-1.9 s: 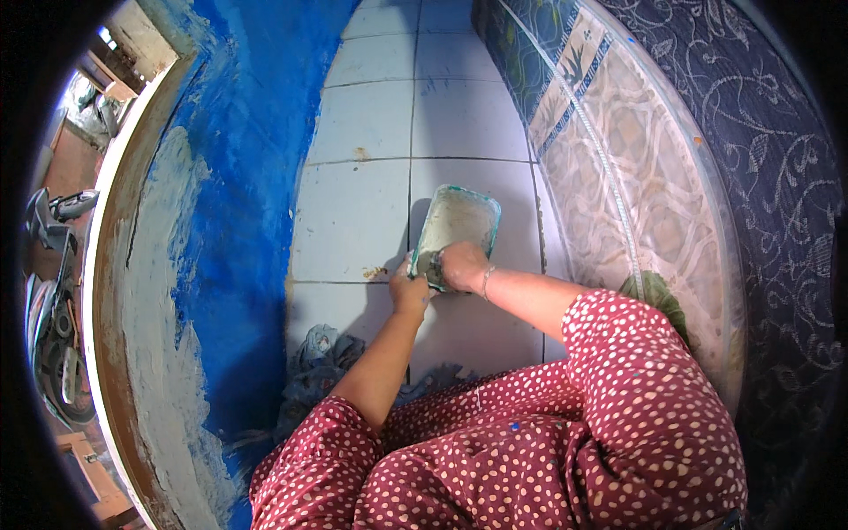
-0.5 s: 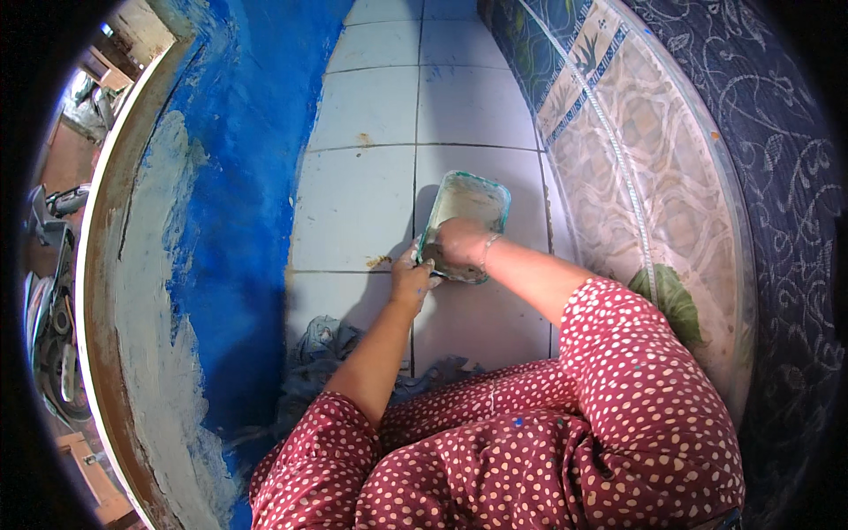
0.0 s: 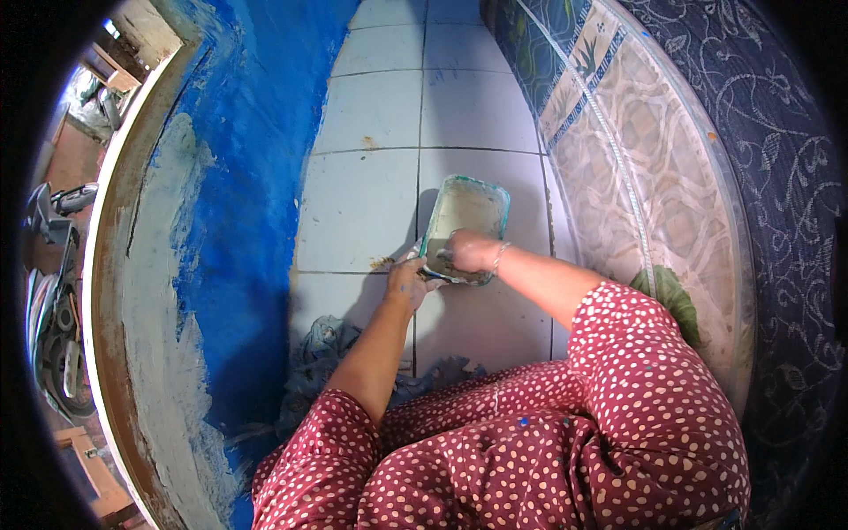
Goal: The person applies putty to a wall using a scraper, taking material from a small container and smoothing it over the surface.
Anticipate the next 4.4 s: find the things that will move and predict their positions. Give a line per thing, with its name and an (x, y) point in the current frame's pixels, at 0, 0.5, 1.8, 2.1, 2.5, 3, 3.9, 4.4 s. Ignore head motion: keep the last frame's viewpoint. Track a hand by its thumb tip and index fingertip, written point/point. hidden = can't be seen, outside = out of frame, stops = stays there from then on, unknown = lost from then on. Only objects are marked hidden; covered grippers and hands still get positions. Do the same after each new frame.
putty-covered flat scraper: (443, 258) (449, 241) (477, 140) (472, 127) (362, 169) (307, 233) (262, 343) (208, 405)
left hand: (425, 260)/(428, 243) (417, 255)/(420, 246) (247, 469)/(188, 461) (247, 474)/(196, 458) (247, 484)/(205, 471) (265, 514)/(225, 504) (252, 483)/(224, 464) (253, 488)/(223, 468)
right hand: (459, 258)/(460, 255) (459, 248)/(464, 243) (491, 133)/(473, 128) (476, 118)/(462, 116) (364, 148)/(339, 150) (299, 217)/(279, 213) (252, 336)/(246, 329) (224, 416)/(191, 396)

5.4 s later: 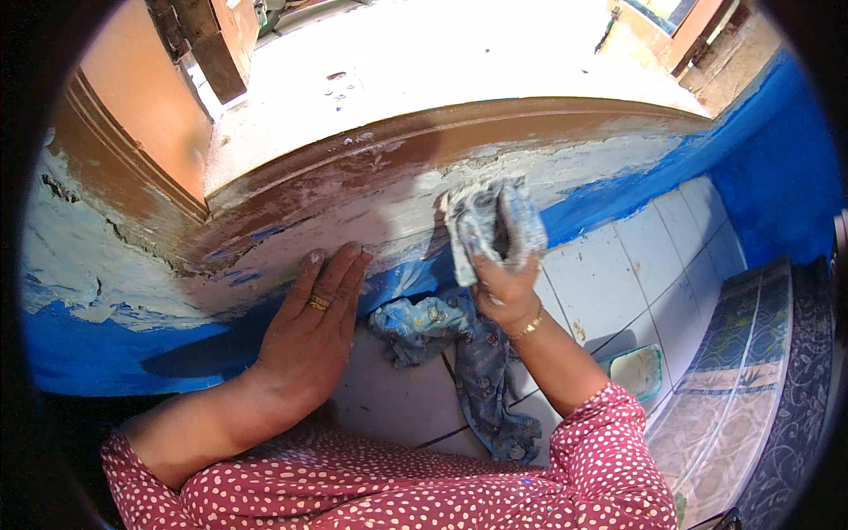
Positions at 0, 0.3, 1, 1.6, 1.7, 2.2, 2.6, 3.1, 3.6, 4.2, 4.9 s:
putty-covered flat scraper: (488, 225) (464, 246) (473, 272) (493, 232) (505, 245) (542, 229) (544, 211) (512, 224) (494, 213) (598, 200) (428, 251)
left hand: (337, 340)/(355, 274) (334, 339)/(349, 273) (337, 338)/(348, 272) (347, 340)/(355, 267) (348, 344)/(354, 267) (354, 351)/(355, 270) (355, 353)/(358, 271) (357, 354)/(357, 274) (351, 347)/(358, 274) (355, 360)/(369, 308) (359, 376)/(363, 351)
right hand: (472, 261)/(460, 241) (468, 287)/(452, 263) (478, 307)/(470, 276) (487, 272)/(474, 236) (508, 280)/(504, 247) (543, 260)/(544, 233) (540, 246)/(540, 217) (521, 262)/(515, 233) (501, 249)/(498, 224) (601, 217)/(606, 192) (464, 293)/(447, 256)

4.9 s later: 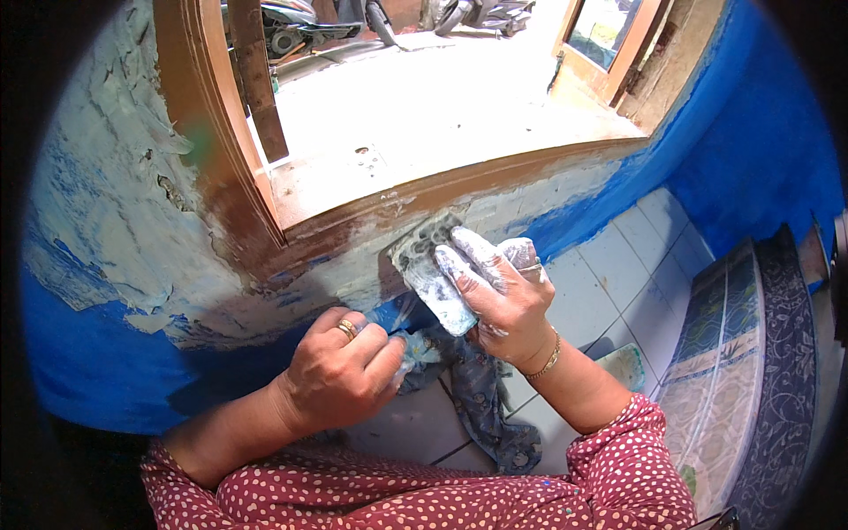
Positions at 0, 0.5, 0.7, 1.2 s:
putty-covered flat scraper: (437, 270) (449, 269) (482, 255) (526, 235)
right hand: (466, 298)/(451, 272) (480, 286)/(465, 265) (502, 267)/(500, 245) (541, 238)/(547, 214)

